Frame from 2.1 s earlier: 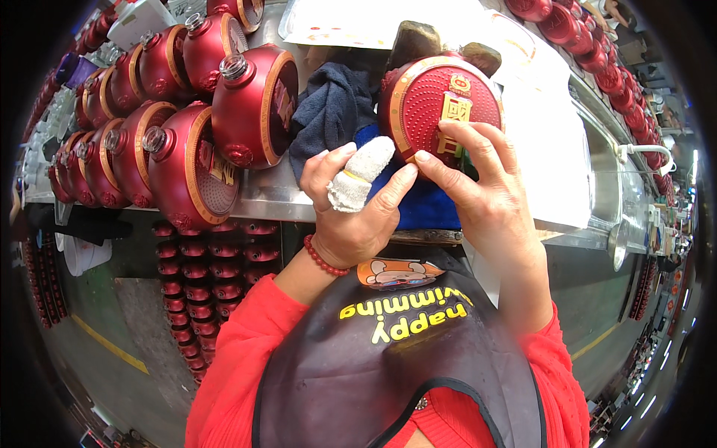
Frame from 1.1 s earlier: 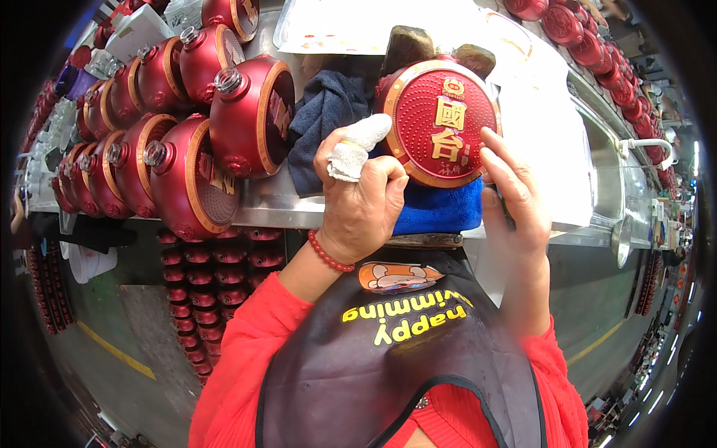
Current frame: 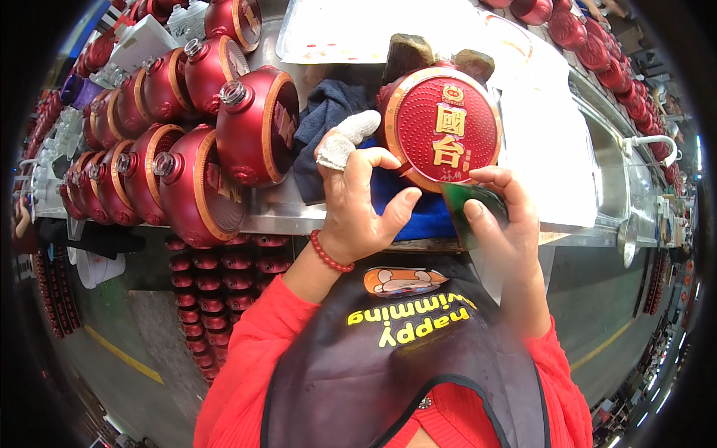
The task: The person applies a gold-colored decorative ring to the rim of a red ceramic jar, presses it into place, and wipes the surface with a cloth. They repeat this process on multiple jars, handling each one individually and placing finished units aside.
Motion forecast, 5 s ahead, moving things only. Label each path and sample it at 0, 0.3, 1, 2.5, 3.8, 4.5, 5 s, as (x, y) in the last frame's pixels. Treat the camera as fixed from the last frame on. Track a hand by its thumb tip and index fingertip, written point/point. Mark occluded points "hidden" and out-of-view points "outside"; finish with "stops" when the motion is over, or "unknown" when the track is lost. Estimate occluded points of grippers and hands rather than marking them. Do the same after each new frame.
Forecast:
green squeegee: (470, 207) (472, 206) (473, 206) (483, 200) (516, 134) (500, 187) (509, 175)
left hand: (407, 179)/(390, 162) (403, 170)/(390, 161) (402, 168)/(376, 146) (450, 259)/(452, 204) (440, 164)/(402, 85) (426, 207)/(458, 185) (413, 213)/(437, 188)
right hand: (466, 204)/(471, 174) (467, 203)/(473, 172) (470, 203)/(475, 173) (480, 201)/(483, 179) (515, 128)/(511, 113) (502, 181)/(500, 163) (500, 173)/(507, 157)

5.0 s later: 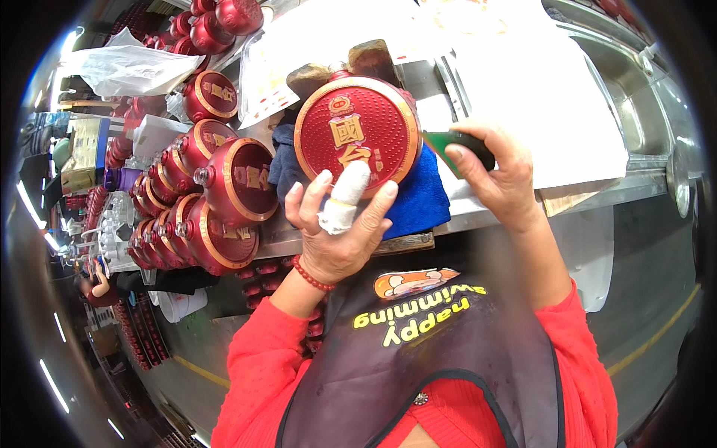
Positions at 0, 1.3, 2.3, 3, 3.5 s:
green squeegee: (457, 150) (436, 140) (463, 134) (384, 153) (378, 158)
left hand: (381, 217)/(389, 189) (375, 189)/(302, 151) (402, 180)/(322, 132) (404, 183)/(327, 135) (405, 185)/(331, 136)
right hand: (443, 153)/(448, 131) (419, 152)/(420, 100) (451, 139)/(449, 109) (401, 153)/(390, 141) (389, 160)/(387, 149)

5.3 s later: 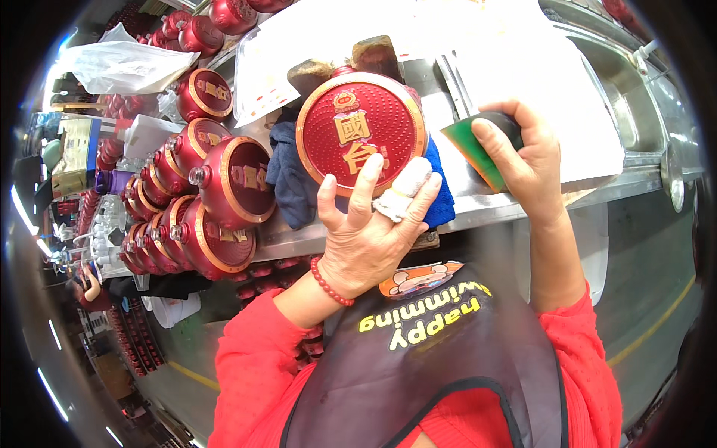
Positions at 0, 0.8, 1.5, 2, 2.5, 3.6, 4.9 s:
green squeegee: (482, 146) (440, 169) (469, 156) (459, 165) (450, 128) (355, 32) (373, 57)
left hand: (414, 219)/(428, 181) (393, 239)/(398, 200) (403, 222)/(412, 180) (414, 218)/(421, 172) (347, 112)/(336, 74) (336, 201)/(313, 155) (339, 191)/(317, 155)
right hand: (473, 124)/(477, 114) (437, 167)/(438, 147) (467, 149)/(470, 134) (453, 162)/(453, 147) (444, 123)/(446, 109) (336, 41)/(348, 26) (350, 45)/(365, 34)

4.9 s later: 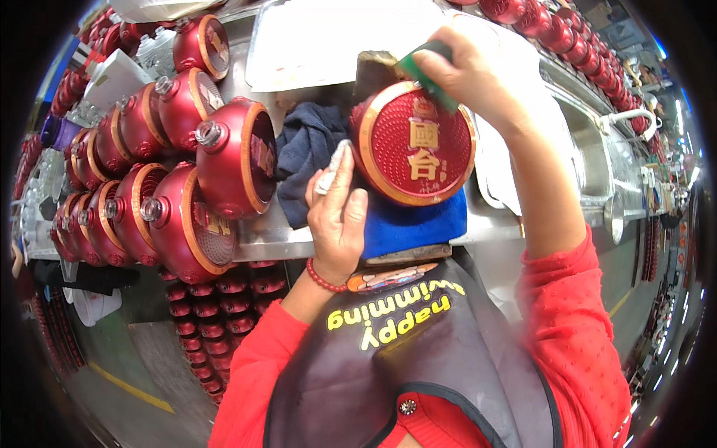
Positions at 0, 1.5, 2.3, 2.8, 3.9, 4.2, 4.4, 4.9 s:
green squeegee: (429, 73) (490, 181) (499, 182) (473, 188) (486, 179) (488, 182) (489, 181) (507, 174)
dark navy wiping cloth: (309, 155) (345, 140) (347, 88) (352, 171) (311, 187) stops
left hand: (362, 192)/(345, 149) (350, 148)/(350, 127) (455, 117)/(455, 107) (416, 200)/(439, 173) (385, 234)/(386, 212) (405, 248)/(414, 218) (413, 246)/(409, 204) (387, 168)/(352, 115)
right hand: (418, 55)/(426, 49) (497, 177)/(496, 161) (504, 175)/(503, 161) (477, 182)/(476, 165) (490, 172)/(486, 160) (493, 174)/(489, 161) (495, 174)/(490, 160) (512, 165)/(512, 146)

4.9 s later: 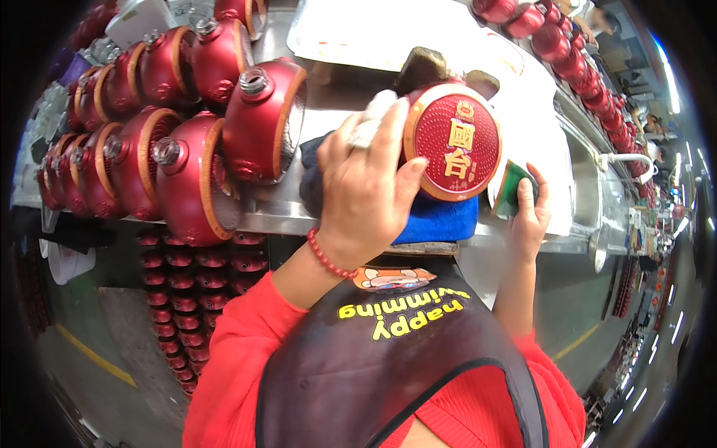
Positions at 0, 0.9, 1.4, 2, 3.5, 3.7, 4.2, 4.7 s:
red ceramic jar with gold ring and lettering: (450, 140) (462, 178) outside outside outside stops
green squeegee: (513, 189) (490, 194) hidden hidden (509, 118) (510, 121) hidden hidden
left hand: (421, 161)/(399, 102) (506, 141)/(491, 117) unknown
right hand: (520, 181)/(522, 164) (481, 190)/(485, 162) (489, 76)/(489, 86) (485, 82)/(486, 91) (494, 89)/(493, 94) (495, 95)/(495, 99) (492, 53)/(493, 54) outside

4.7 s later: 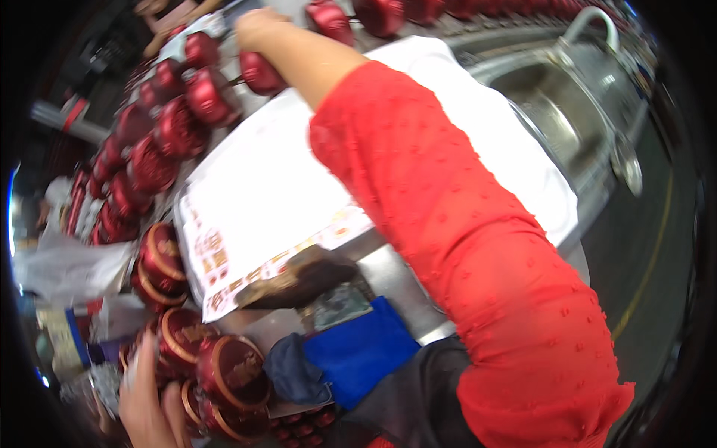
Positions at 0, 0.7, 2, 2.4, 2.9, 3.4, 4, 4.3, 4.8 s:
plain red ceramic jar: (261, 69) (279, 358) (327, 334) (330, 330) (331, 329) (333, 324) (330, 316) (325, 327) (328, 328)
gold lettering decal: hidden hidden hidden hidden hidden hidden hidden (342, 353) (334, 333)
left hand: (172, 389)/(153, 342) (363, 382)/(188, 367) (325, 349)/(279, 309) (326, 349)/(282, 309) (313, 344)/(275, 307) (298, 338)/(272, 299) (292, 322)/(278, 290) (295, 344)/(266, 306) (352, 338)/(262, 331)
right hand: (242, 44)/(244, 31) (130, 310)/(196, 248) (288, 162)/(274, 174) (307, 99)/(325, 80) (320, 82)/(337, 74) (347, 68)/(362, 58) (454, 166)/(466, 156) (344, 337)/(348, 324) (321, 306)/(325, 299)

